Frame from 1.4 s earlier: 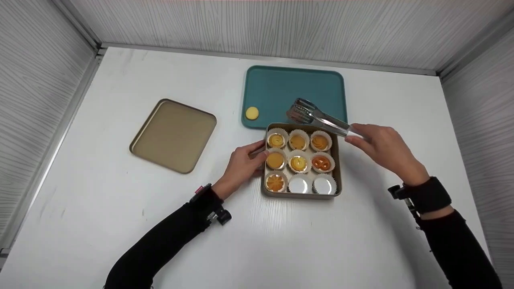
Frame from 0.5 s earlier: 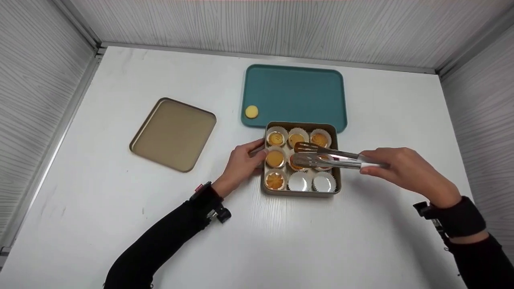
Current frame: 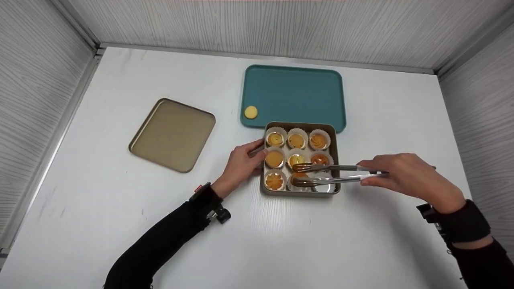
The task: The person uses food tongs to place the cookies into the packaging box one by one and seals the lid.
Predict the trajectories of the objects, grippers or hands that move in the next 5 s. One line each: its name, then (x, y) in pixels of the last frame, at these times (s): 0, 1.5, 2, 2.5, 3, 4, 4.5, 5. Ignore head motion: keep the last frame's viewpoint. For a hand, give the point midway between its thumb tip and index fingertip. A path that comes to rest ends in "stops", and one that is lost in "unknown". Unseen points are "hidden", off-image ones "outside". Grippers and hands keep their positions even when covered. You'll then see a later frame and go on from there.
metal food tongs: (358, 173) (346, 147) (322, 118) (303, 113) (296, 112) (321, 110) (329, 113) (330, 116)
round pale yellow cookie: (251, 112) (251, 112) (251, 112) (251, 112) (251, 111) (275, 103) (284, 105) (284, 105)
right hand: (358, 173) (343, 148) (315, 118) (296, 113) (289, 112) (316, 112) (324, 115) (324, 116)

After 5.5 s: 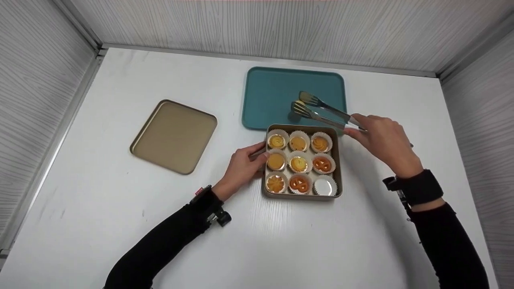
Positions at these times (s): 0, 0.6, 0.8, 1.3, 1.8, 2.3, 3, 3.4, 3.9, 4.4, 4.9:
metal food tongs: (349, 123) (371, 140) (378, 146) (391, 172) (395, 182) (392, 181) (387, 180) (386, 179) (397, 142) (397, 139) (391, 145)
round pale yellow cookie: (299, 105) (312, 119) (317, 125) (325, 161) (327, 177) (326, 184) (323, 185) stops
right hand: (343, 122) (365, 140) (373, 146) (387, 173) (389, 182) (383, 182) (381, 180) (380, 177) (393, 142) (393, 137) (389, 143)

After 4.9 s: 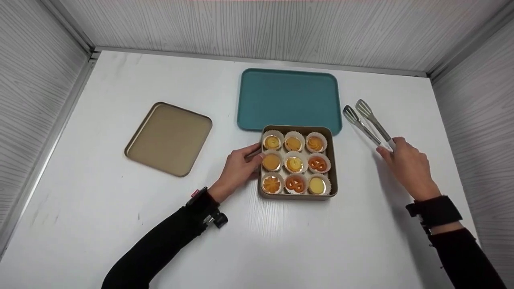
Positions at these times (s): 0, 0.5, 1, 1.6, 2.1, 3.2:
gold square tin lid: (169, 139) (169, 139) (169, 139) (169, 139) (170, 139) (171, 102)
left hand: (260, 145) (260, 144) (255, 144) (179, 116) (135, 125) (138, 108)
right hand: (382, 142) (376, 152) (381, 142) (357, 152) (347, 157) (350, 150)

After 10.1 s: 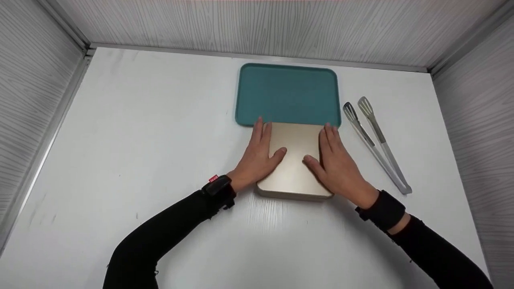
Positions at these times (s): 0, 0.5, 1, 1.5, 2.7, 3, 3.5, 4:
right hand: (312, 139) (316, 137) (319, 134) (324, 134) (325, 141) stops

